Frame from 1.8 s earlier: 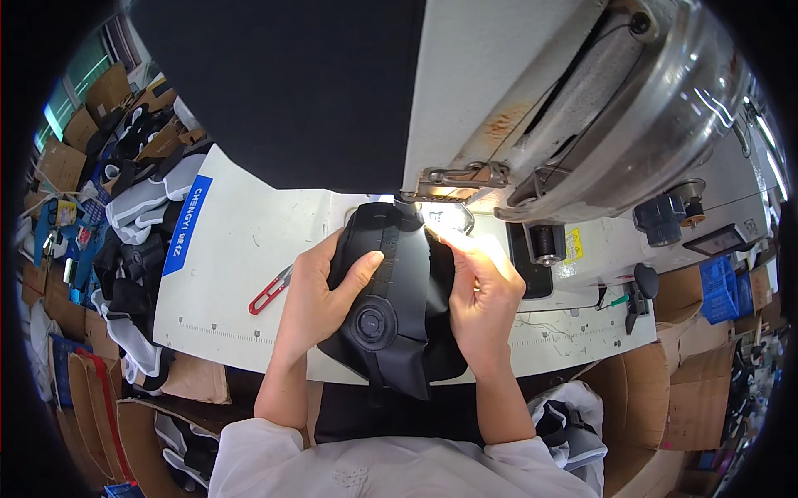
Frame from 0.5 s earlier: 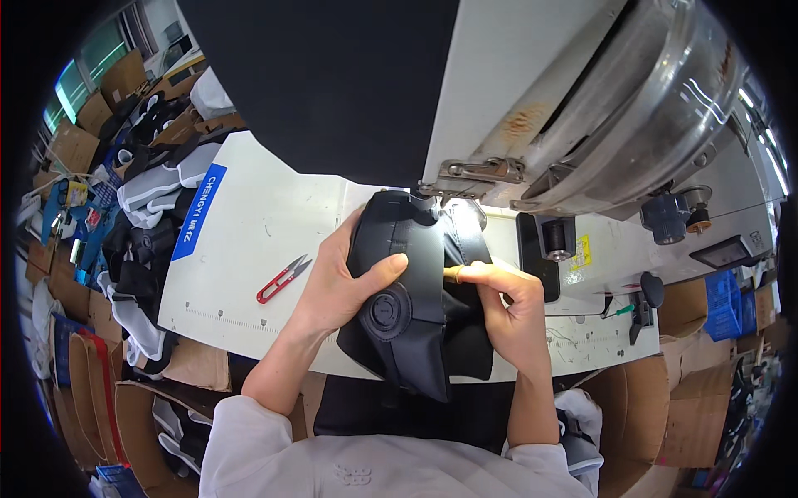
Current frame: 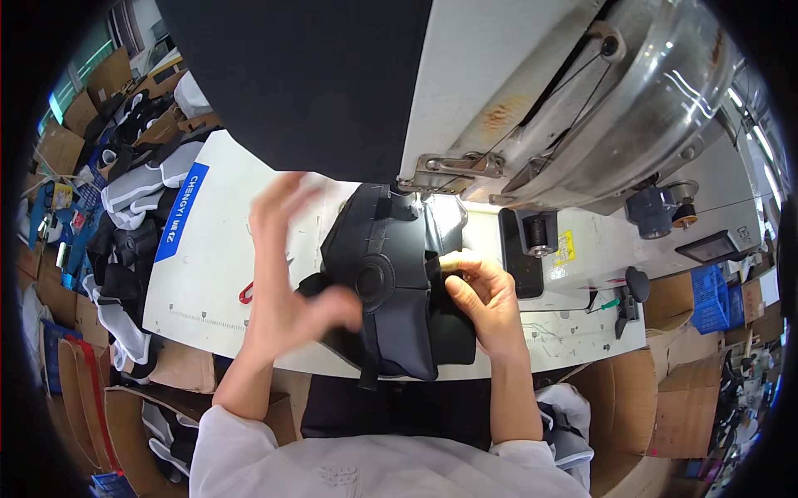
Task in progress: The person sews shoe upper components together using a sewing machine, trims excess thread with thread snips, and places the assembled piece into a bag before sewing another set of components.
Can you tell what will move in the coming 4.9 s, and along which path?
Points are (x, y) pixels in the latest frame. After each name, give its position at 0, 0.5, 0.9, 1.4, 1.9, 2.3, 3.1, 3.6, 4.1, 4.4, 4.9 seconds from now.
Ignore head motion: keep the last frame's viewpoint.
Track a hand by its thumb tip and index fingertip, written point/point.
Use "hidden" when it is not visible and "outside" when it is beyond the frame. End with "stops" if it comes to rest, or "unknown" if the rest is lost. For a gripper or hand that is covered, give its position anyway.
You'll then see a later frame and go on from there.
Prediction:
black shoe upper with round dial mount: (397, 284) (403, 270) (395, 268) (414, 278) (412, 292) (423, 289) (422, 289) (429, 274) (437, 272) (438, 267) (440, 258)
left hand: (377, 299)/(330, 197) (381, 339)/(412, 311) (371, 345)/(415, 318) (382, 305)/(407, 287) (356, 307)/(393, 267) (362, 288)/(388, 274) (364, 308)/(396, 287) (361, 290)/(396, 259) (359, 284)/(395, 264) (370, 277)/(399, 261) (368, 264)/(402, 242)
right hand: (446, 279)/(440, 258) (448, 284)/(432, 274) (449, 285)/(434, 276) (453, 265)/(436, 253) (469, 281)/(443, 263) (453, 284)/(429, 263) (463, 278)/(433, 267) (468, 255)/(449, 244) (482, 254)/(492, 242) (478, 242)/(495, 238) (479, 227)/(482, 227)

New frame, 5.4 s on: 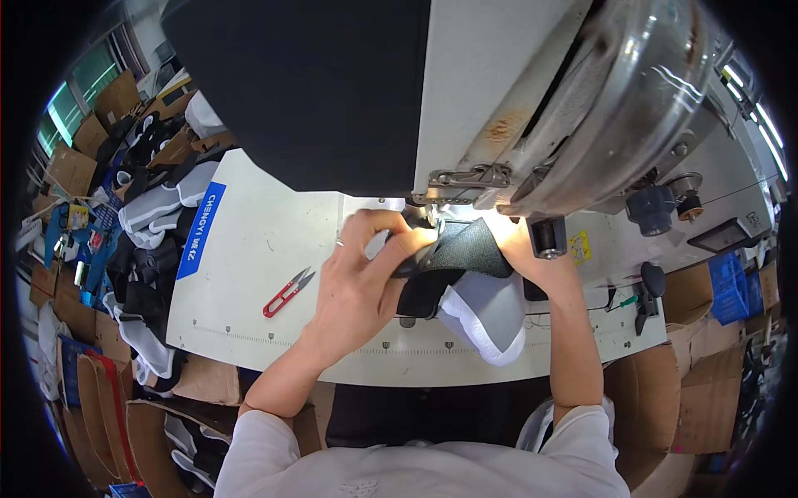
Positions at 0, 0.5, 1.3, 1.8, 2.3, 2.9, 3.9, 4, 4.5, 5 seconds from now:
black shoe upper with round dial mount: (461, 271) (415, 291) (383, 230) (401, 235) (401, 237) (403, 238) (365, 224) (335, 218) (319, 298) (406, 307)
left hand: (394, 266)/(420, 239) (328, 284)/(343, 256) (398, 274)/(411, 261) (390, 272)/(413, 267) (390, 275)/(402, 271) (395, 275)/(405, 271) (338, 197)/(340, 170) (310, 184)/(313, 158) (289, 212)/(293, 181) (404, 198)/(406, 191)
right hand: (488, 230)/(504, 233) (477, 260)/(464, 240) (465, 199)/(472, 178) (479, 221)/(480, 197) (474, 220)/(482, 202) (472, 225)/(476, 197) (495, 229)/(495, 220) (458, 256)/(462, 237) (353, 316)/(373, 296) (432, 259)/(437, 265)

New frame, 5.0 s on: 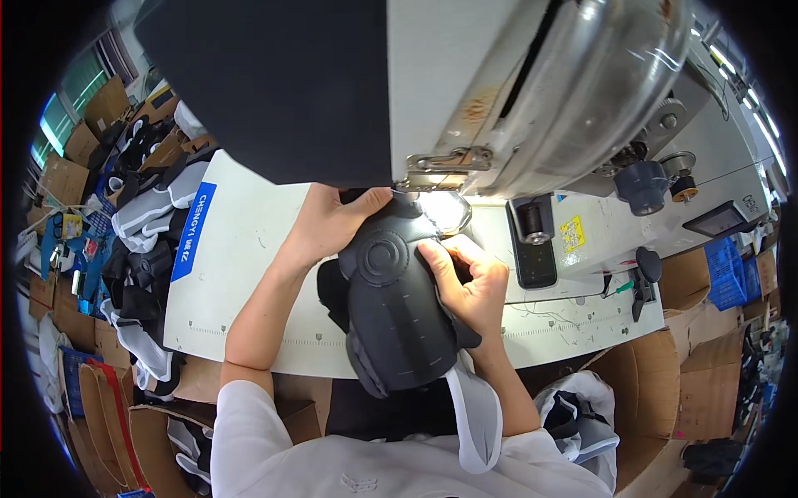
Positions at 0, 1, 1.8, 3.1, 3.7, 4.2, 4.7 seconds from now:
black shoe upper with round dial mount: (397, 299) (382, 289) (385, 282) (402, 320) (416, 318) (459, 338) (565, 443)
red thread snips: hidden hidden hidden (348, 329) (374, 281) (324, 263) (287, 260)
left hand: (390, 188)/(393, 181) (382, 183)/(380, 174) (367, 175)/(372, 165) (357, 339)/(344, 324) (379, 289)/(365, 280) (343, 266)/(332, 260) (309, 262)/(297, 244)
right hand: (421, 249)/(427, 255) (410, 240)/(412, 248) (430, 239)/(423, 249) (394, 344)/(392, 331) (396, 345)/(408, 323) (434, 365)/(443, 344) (541, 455)/(544, 446)

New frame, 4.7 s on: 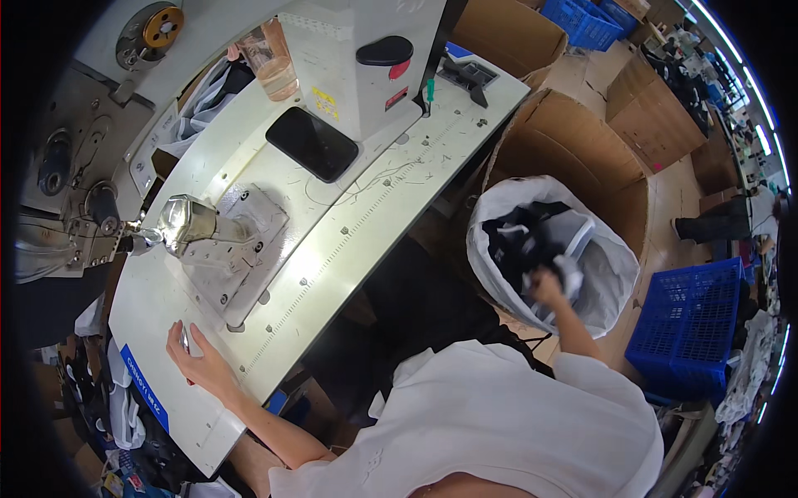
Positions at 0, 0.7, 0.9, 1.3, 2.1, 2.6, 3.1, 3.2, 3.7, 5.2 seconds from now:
black shoe upper with round dial mount: (546, 255) (565, 247) (565, 247) (565, 247) hidden hidden hidden hidden hidden hidden
black shoe upper with gray lining: hidden hidden hidden hidden (191, 492) (133, 451) (153, 349) (155, 348) (172, 287) (199, 275)
large white bag: (552, 258) (551, 253) (553, 248) (549, 245) hidden hidden (429, 262) stops
left hand: (190, 328)/(177, 326) (193, 363)/(186, 357) (187, 367)/(181, 360) (190, 335)/(184, 327) (188, 474)/(186, 491) (137, 468)/(135, 468) (203, 381)/(111, 358) (182, 353)/(117, 327) (130, 284)/(114, 267) (183, 263)/(165, 253)
right hand: (538, 282)/(533, 271) (516, 184)/(505, 186) (515, 147)/(518, 152) (487, 158)/(507, 151) (275, 304)/(259, 299) (251, 303)/(241, 297) (166, 336)/(169, 322) (170, 349)/(167, 329) (222, 146)/(225, 153) (206, 234)/(208, 217)

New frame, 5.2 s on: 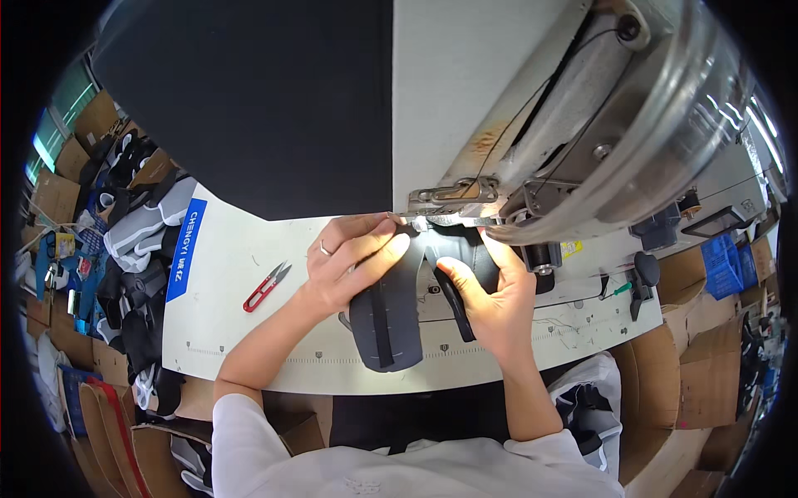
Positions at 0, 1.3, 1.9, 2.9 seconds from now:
black shoe upper with gray lining: (405, 284) (410, 284) (416, 277) (422, 260)
left hand: (393, 254)/(401, 238) (387, 260)/(398, 237) (383, 281)/(398, 258) (378, 285)/(405, 259)
right hand: (446, 262)/(455, 248) (429, 261)/(479, 217) (430, 256)/(483, 211) (436, 255)/(476, 212)

